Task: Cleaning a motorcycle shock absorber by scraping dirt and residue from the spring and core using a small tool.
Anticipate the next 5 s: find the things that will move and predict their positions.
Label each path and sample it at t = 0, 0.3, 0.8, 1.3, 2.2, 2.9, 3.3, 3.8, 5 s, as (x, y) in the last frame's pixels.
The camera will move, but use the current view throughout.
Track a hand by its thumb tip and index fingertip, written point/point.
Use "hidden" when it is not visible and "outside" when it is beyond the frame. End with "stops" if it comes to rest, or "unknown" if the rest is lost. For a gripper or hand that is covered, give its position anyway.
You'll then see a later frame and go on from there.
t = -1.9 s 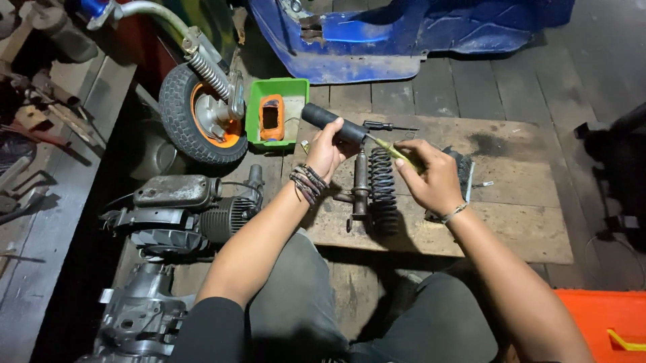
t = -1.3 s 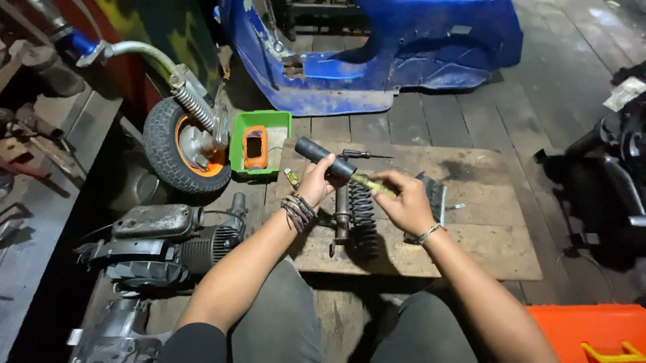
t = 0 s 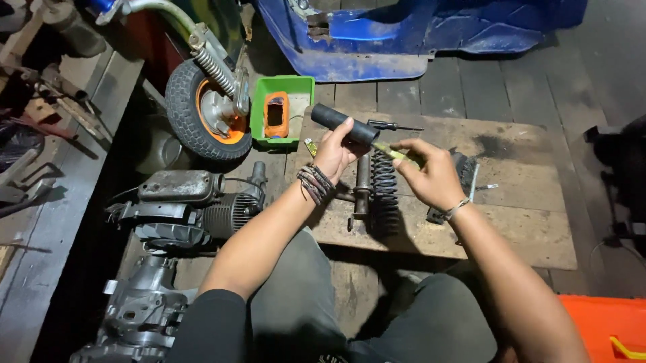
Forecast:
black cylindrical shock absorber sleeve: (344, 124) (348, 124) (339, 122) (339, 120) (332, 115) (336, 122) (342, 123) stops
yellow-green handled screwdriver: (395, 152) (399, 151) (395, 159) (401, 153) (421, 139) (396, 163) (394, 168) (410, 165) (396, 164)
left hand: (352, 118)/(354, 126) (356, 119)/(356, 126) (346, 117)/(346, 124) (346, 115)/(347, 122) (333, 113)/(341, 114) (336, 117)/(342, 124) (344, 119)/(350, 124) (342, 120)/(351, 133) (344, 120)/(351, 126)
right hand: (396, 163)/(392, 147) (400, 158)/(396, 144) (399, 165)/(395, 149) (407, 161)/(404, 146) (426, 150)/(429, 133) (410, 178)/(405, 169) (411, 182)/(403, 173) (415, 176)/(413, 164) (403, 178)/(401, 164)

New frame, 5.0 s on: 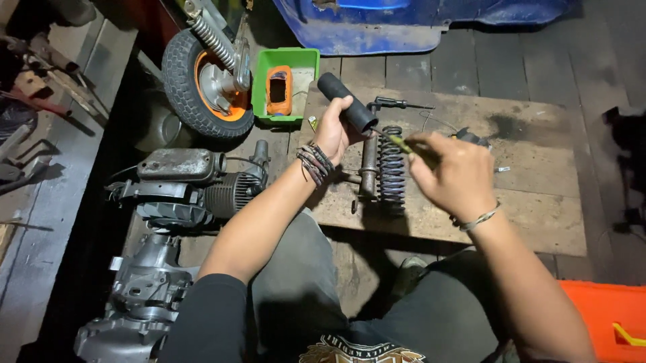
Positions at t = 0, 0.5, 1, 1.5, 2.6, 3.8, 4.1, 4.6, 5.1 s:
yellow-green handled screwdriver: (405, 145) (407, 146) (407, 137) (408, 149) (402, 144) (400, 142) (405, 141) (402, 134) (409, 127)
left hand: (350, 96)/(357, 103) (352, 97)/(356, 105) (357, 96)/(357, 103) (347, 94)/(348, 101) (360, 101)/(361, 108) (361, 96)/(363, 103) (370, 98)/(368, 107) (364, 96)/(365, 105) (343, 88)/(351, 99)
right hand: (412, 160)/(411, 145) (411, 161)/(409, 143) (411, 153)/(414, 134) (416, 162)/(413, 142) (411, 146)/(404, 137) (409, 153)/(406, 137) (412, 154)/(411, 137) (413, 151)/(407, 134) (420, 140)/(421, 130)

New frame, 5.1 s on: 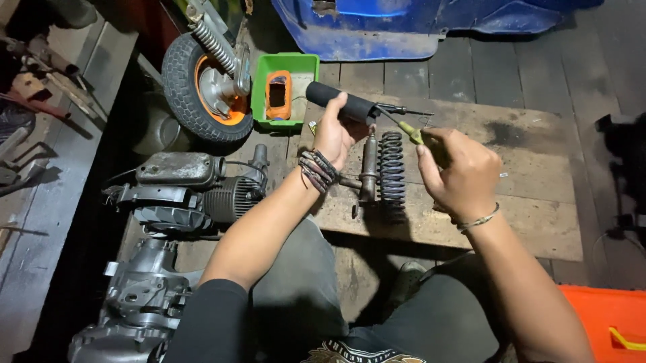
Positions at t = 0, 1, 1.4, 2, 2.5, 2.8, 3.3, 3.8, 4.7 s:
black cylindrical shock absorber sleeve: (342, 103) (354, 102) (358, 108) (359, 107) (346, 103) (342, 101) (373, 118) (350, 108) (353, 107)
yellow-green handled screwdriver: (413, 133) (408, 140) (403, 148) (410, 147) (413, 143) (427, 137) (408, 144) stops
left hand: (346, 93)/(354, 104) (362, 97)/(361, 104) (366, 102)/(369, 111) (368, 102)/(367, 109) (352, 94)/(352, 104) (350, 91)/(349, 103) (388, 108)/(383, 122) (360, 97)/(359, 110) (365, 97)/(361, 108)
right hand: (423, 146)/(425, 136) (413, 145)/(417, 135) (405, 152)/(408, 142) (415, 155)/(419, 141) (422, 155)/(428, 143) (434, 151)/(442, 139) (408, 151)/(408, 141) (417, 155)/(421, 140) (412, 151)/(411, 139)

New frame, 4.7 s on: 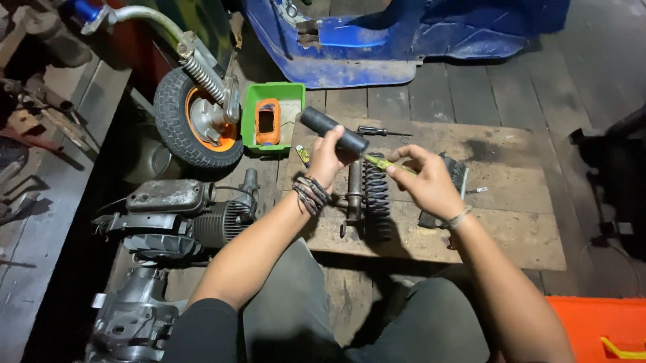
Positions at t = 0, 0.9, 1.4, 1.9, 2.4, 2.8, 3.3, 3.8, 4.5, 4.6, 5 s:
black cylindrical shock absorber sleeve: (334, 132) (334, 130) (297, 118) (337, 125) (338, 126) (333, 124) (336, 129) (321, 124) (339, 124) (333, 124) (325, 124)
yellow-green handled screwdriver: (384, 164) (385, 164) (406, 162) (409, 135) (401, 142) (383, 159) (380, 167) (408, 155) (408, 135) (386, 157) (393, 160)
left hand: (344, 122)/(342, 132) (341, 124)/(341, 132) (300, 108)/(307, 117) (352, 141)/(346, 138) (353, 142)/(347, 142) (349, 134)/(341, 133) (335, 118)/(349, 128) (322, 116)/(332, 127) (353, 136)/(348, 132) (345, 125)/(343, 124) (322, 113)/(336, 124)
right hand: (389, 170)/(388, 160) (389, 169)/(390, 160) (408, 168)/(411, 155) (412, 149)/(416, 126) (402, 154)/(406, 133) (386, 172)/(385, 148) (384, 178)/(379, 161) (410, 161)/(416, 149) (406, 151)/(414, 131) (390, 169)/(392, 149) (400, 172)/(399, 156)

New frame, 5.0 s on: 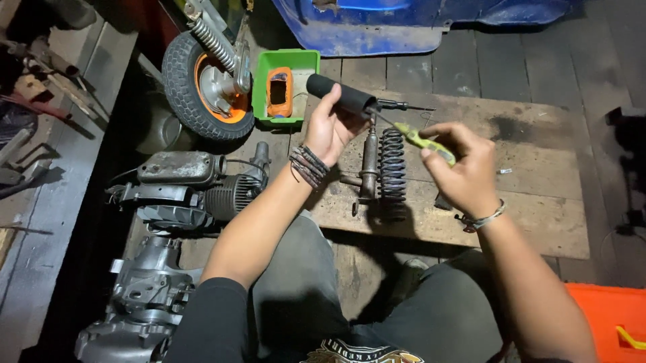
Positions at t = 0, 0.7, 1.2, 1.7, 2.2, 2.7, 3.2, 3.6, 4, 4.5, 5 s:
black cylindrical shock absorber sleeve: (342, 96) (359, 108) (351, 104) (375, 117) (356, 103) (345, 98) (358, 107) (365, 110) (357, 107) (343, 104) (363, 114)
yellow-green handled screwdriver: (415, 137) (396, 145) (404, 146) (407, 147) (405, 142) (404, 143) (405, 145) (400, 143) (400, 143) (404, 146) (399, 144)
left hand: (339, 83)/(354, 96) (366, 98)/(370, 109) (359, 96)/(359, 107) (385, 109)/(384, 119) (365, 93)/(365, 103) (350, 92)/(357, 102) (365, 100)/(367, 109) (370, 99)/(368, 111) (365, 97)/(365, 110) (357, 90)/(355, 106) (377, 105)/(372, 119)
right hand: (422, 150)/(422, 132) (403, 156)/(401, 139) (410, 158)/(408, 141) (403, 152)/(412, 142) (410, 152)/(417, 143) (411, 153)/(416, 143) (407, 156)/(417, 147) (408, 156)/(416, 145) (404, 158)/(412, 145) (410, 160)/(418, 148) (403, 160)/(416, 149)

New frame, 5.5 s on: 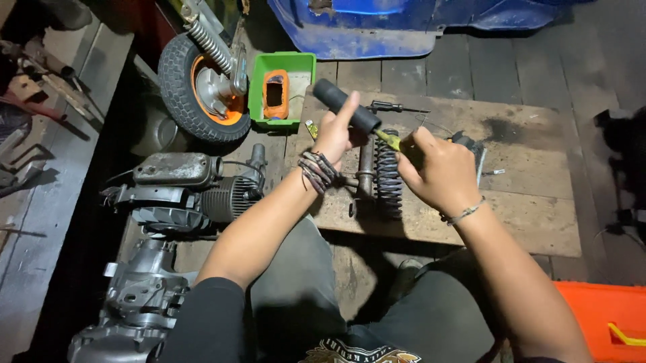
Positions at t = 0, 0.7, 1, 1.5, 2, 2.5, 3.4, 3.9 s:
black cylindrical shock absorber sleeve: (347, 107) (345, 106) (354, 113) (361, 112) (339, 101) (347, 109) (363, 110) (353, 108)
left hand: (358, 97)/(358, 111) (367, 94)/(360, 108) (369, 99)/(364, 114) (371, 103)/(366, 113) (348, 87)/(344, 103) (364, 96)/(355, 105) (369, 98)/(364, 109) (362, 95)/(357, 107)
right hand: (401, 160)/(411, 148) (398, 158)/(411, 153) (396, 160)/(411, 150) (402, 157)/(410, 144) (413, 158)/(424, 145) (405, 156)/(418, 146) (409, 154)/(419, 140) (405, 157)/(415, 145)

